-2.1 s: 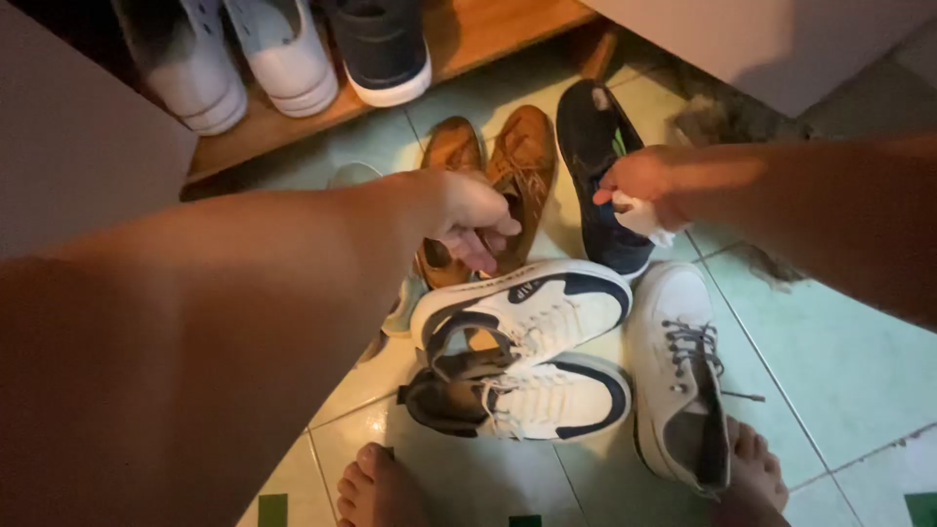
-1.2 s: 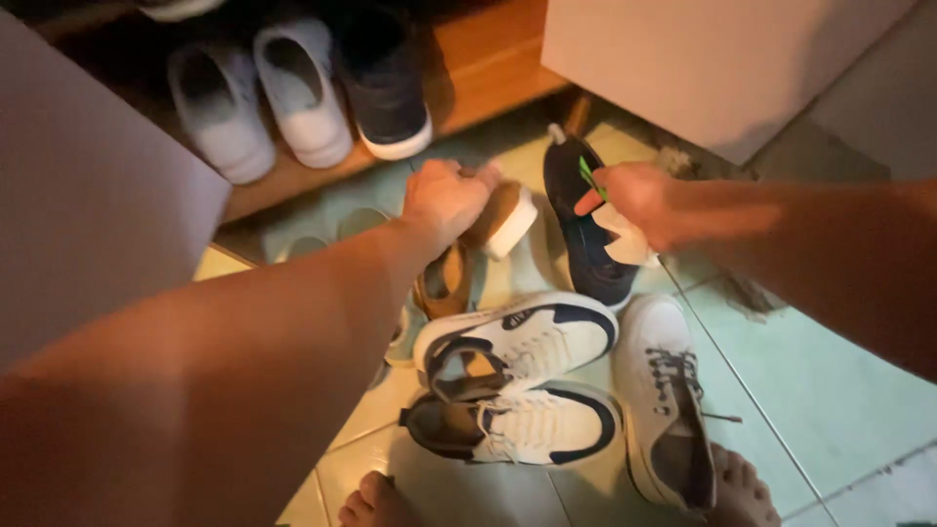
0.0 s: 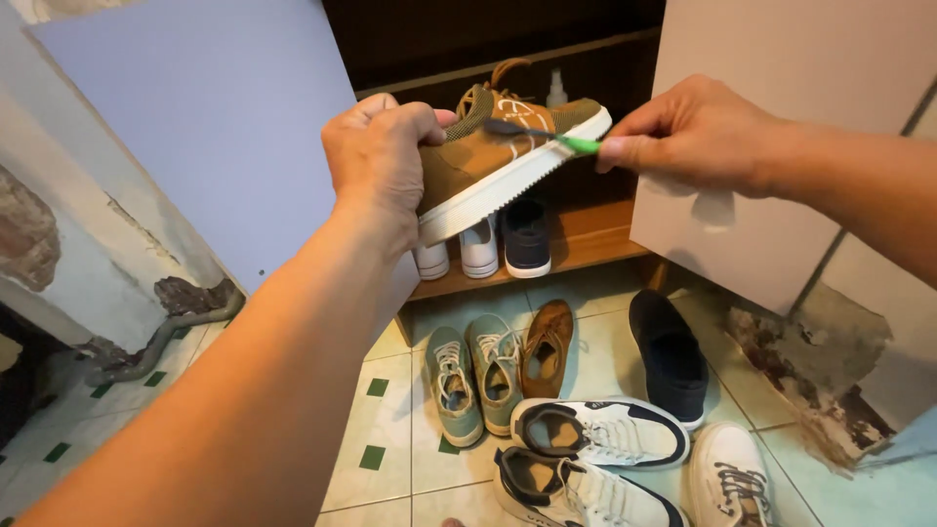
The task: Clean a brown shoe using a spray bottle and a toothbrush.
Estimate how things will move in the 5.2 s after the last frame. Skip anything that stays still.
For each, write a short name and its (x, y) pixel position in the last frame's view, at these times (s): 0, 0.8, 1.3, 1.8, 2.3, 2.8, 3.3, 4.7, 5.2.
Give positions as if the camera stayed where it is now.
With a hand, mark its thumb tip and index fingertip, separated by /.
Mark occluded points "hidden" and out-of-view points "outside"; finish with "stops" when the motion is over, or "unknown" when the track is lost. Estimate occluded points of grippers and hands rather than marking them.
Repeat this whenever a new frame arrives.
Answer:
brown sneaker with white sole: (501, 164) (493, 161) (493, 191) (507, 197) (510, 200) (504, 238) (522, 293) (552, 319) (516, 249)
green and black toothbrush: (568, 142) (581, 136) (576, 162) (554, 201) (614, 182) (654, 207) (642, 298) (677, 379) (670, 378)
crumpled white tissue: (709, 205) (711, 226) (694, 257) (684, 297) (731, 289) (695, 270) (684, 355) (677, 484) (677, 484)
left hand: (428, 124)/(412, 142) (416, 128)/(407, 147) (436, 157)/(431, 170) (441, 161)/(436, 171) (446, 162)/(446, 178) (467, 191)/(449, 210) (498, 253)/(487, 265) (536, 281)/(532, 288) (491, 220)/(483, 233)
right hand: (616, 152)/(612, 161) (614, 157)/(611, 165) (607, 181)/(610, 190) (612, 217)/(600, 218) (645, 206)/(647, 210) (665, 226)/(660, 240) (658, 324)/(663, 340) (697, 392)/(702, 398) unknown

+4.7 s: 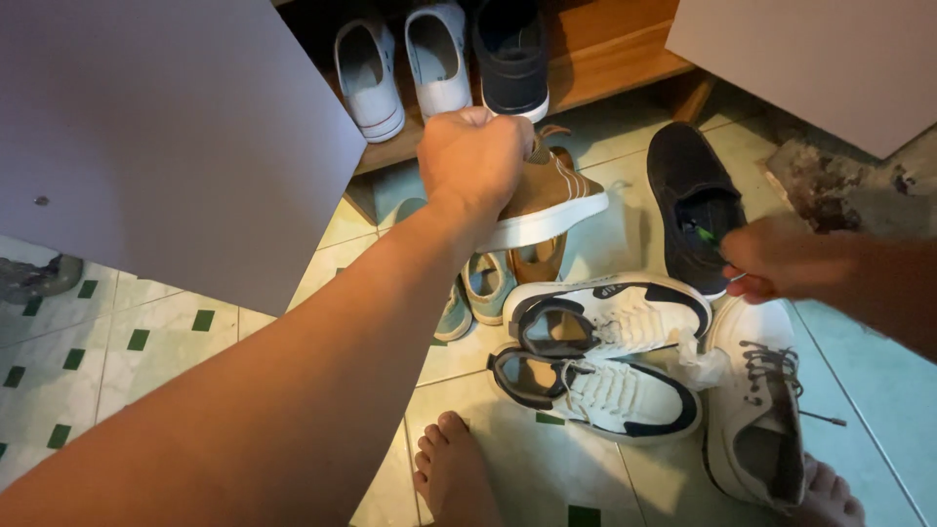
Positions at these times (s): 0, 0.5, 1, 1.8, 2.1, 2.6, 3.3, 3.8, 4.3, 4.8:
brown sneaker with white sole: (545, 195) (474, 72) (458, 58) (461, 132) (427, 155) (494, 181) (511, 147) (573, 63) (584, 60) outside
white spray bottle with red label: hidden hidden hidden hidden hidden (632, 53) (599, 58) (732, 100) hidden hidden
small clear bottle cap: hidden hidden hidden hidden outside (589, 44) hidden hidden hidden hidden
left hand: (517, 136)/(511, 148) (421, 20)/(408, 52) outside/(385, 10) outside outside (547, 66)/(530, 70) (513, 77)/(503, 58) outside outside/(433, 38) outside/(275, 19)

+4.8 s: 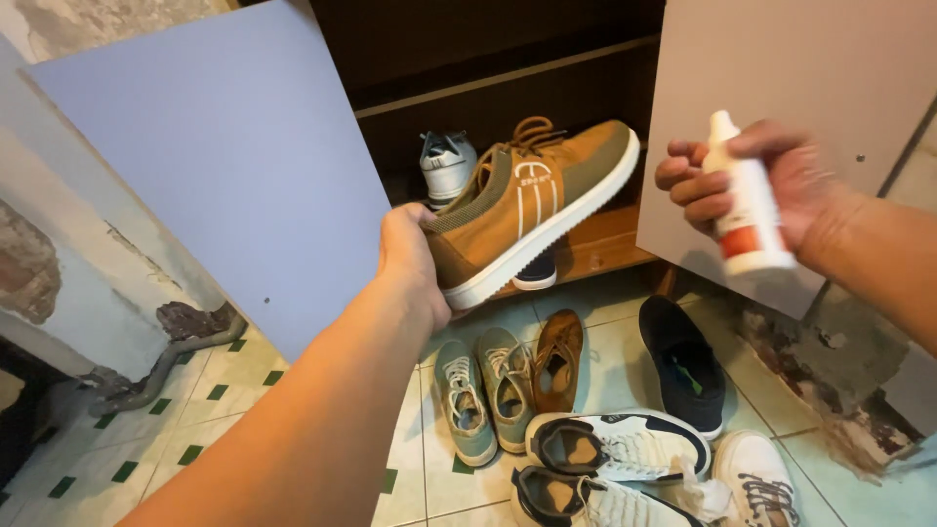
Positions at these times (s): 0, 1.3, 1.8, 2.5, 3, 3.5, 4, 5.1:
brown sneaker with white sole: (530, 208) (543, 207) (560, 235) (548, 213) (544, 201) (551, 215) (542, 222) hidden
white spray bottle with red label: (744, 202) (681, 194) (615, 143) (717, 192) (670, 205) (675, 220) (655, 251) (637, 315)
left hand: (433, 211)/(449, 220) (455, 204)/(489, 219) (490, 209)/(501, 234) (473, 199)/(499, 220) (473, 190)/(505, 209) (477, 202)/(495, 223) (478, 203)/(494, 225) unknown
right hand: (720, 154)/(687, 147) (688, 120)/(660, 142) (611, 98)/(644, 80) (699, 123)/(614, 133) (607, 196)/(600, 125) (631, 208)/(627, 143) (596, 236)/(589, 172) (631, 321)/(636, 299)

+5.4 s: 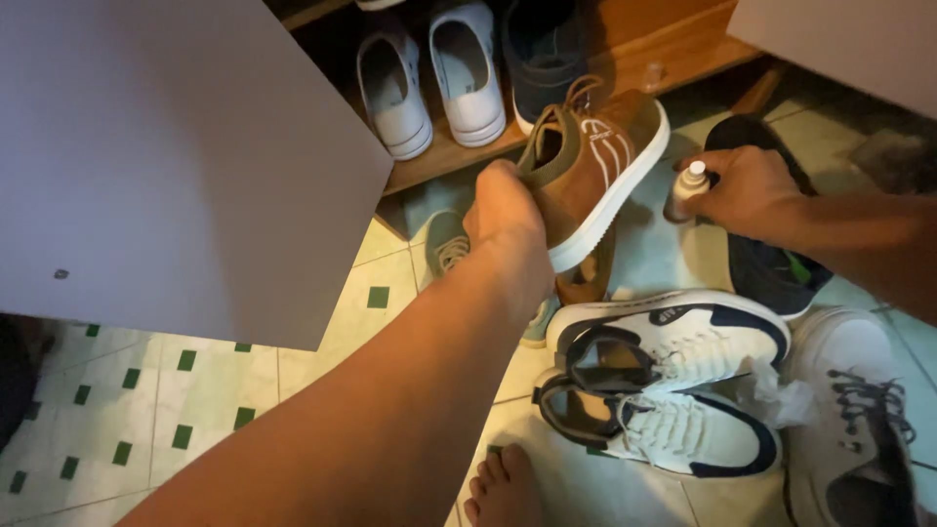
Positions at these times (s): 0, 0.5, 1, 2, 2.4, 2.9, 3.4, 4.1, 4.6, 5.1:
brown sneaker with white sole: hidden hidden hidden (557, 122) (534, 147) (559, 161) (542, 160) (576, 53) (591, 65) (374, 28)
green and black toothbrush: (792, 265) (792, 265) (839, 230) hidden hidden hidden hidden hidden hidden hidden
white spray bottle with red label: (688, 192) (669, 220) stops
right hand: (680, 206)/(683, 173) (737, 209)/(740, 189) (838, 228)/(855, 238) (781, 131)/(794, 150) (853, 51)/(857, 75) (831, 97)/(850, 107) (782, 119)/(794, 124) outside outside/(909, 186) (672, 283)/(710, 308)

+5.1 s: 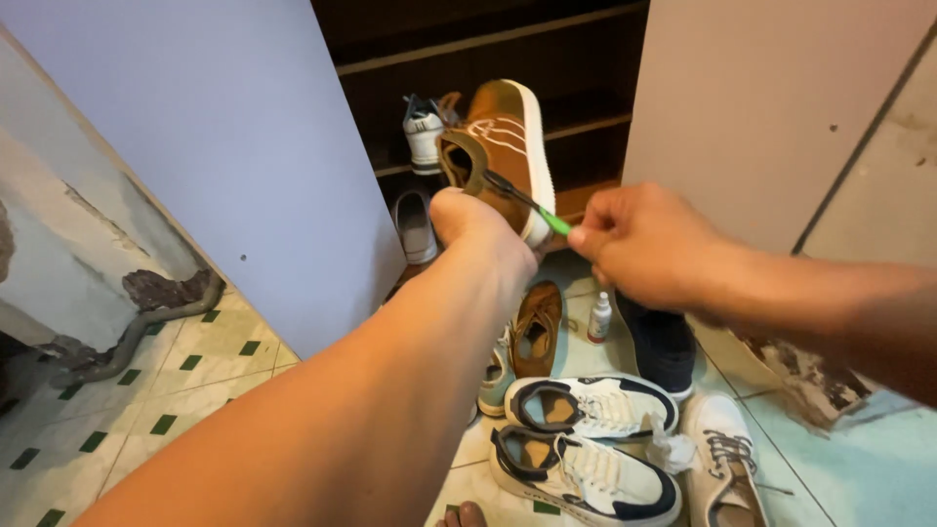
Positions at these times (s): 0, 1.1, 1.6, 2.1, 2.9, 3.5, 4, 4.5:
brown sneaker with white sole: (498, 154) (540, 154) (544, 179) (545, 182) (555, 183) (561, 181) (550, 146) (558, 143)
green and black toothbrush: (542, 214) (613, 109) (633, 148) (630, 172) (707, 141) (667, 170) (601, 247) (639, 121)
left hand: (465, 185)/(494, 165) (454, 179)/(479, 184) (451, 197)/(462, 209) (445, 194)/(449, 205) (442, 162)/(451, 176) (442, 160)/(451, 170) (445, 140)/(461, 150) (450, 142)/(495, 149)
right hand: (578, 222)/(593, 239) (637, 124)/(646, 140) (674, 149)/(684, 163) (672, 184)/(686, 196) (743, 143)/(747, 145) (716, 162)/(718, 162) (648, 232)/(655, 228) (664, 140)/(663, 154)

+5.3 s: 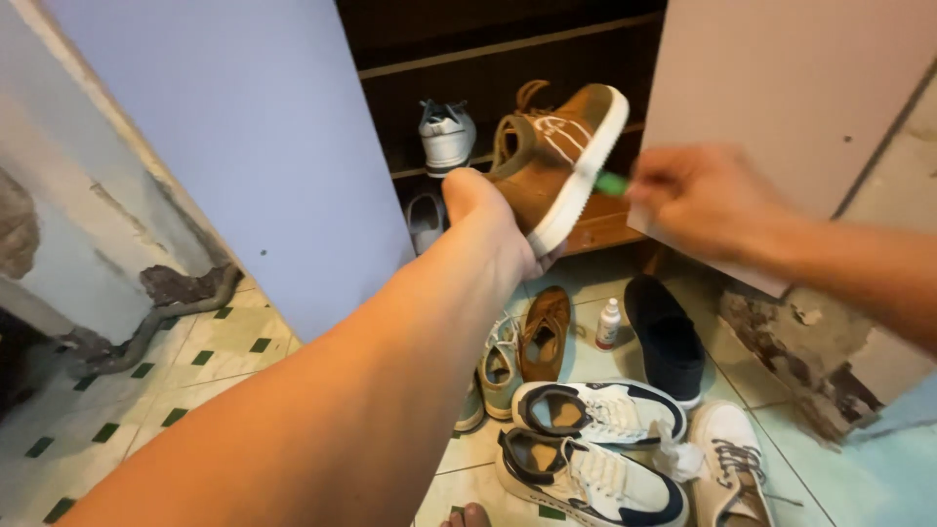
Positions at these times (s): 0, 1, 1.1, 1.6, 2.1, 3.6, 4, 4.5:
brown sneaker with white sole: (556, 161) (578, 181) (576, 190) (577, 176) (556, 191) (567, 192) (575, 201) (575, 200)
green and black toothbrush: (603, 180) (717, 123) (715, 110) (721, 116) (662, 150) (600, 149) (573, 147) (611, 163)
left hand: (473, 179)/(518, 184) (473, 196)/(482, 213) (468, 199)/(477, 214) (460, 178)/(467, 195) (498, 168)/(450, 120) (522, 154)/(472, 90) (534, 161)/(484, 89) (531, 155)/(480, 84)
right hand: (640, 189)/(642, 196) (743, 150)/(756, 155) (745, 143)/(760, 148) (748, 139)/(767, 143) (687, 153)/(703, 172) (659, 169)/(668, 190) (623, 160)/(619, 178) (650, 179)/(655, 199)

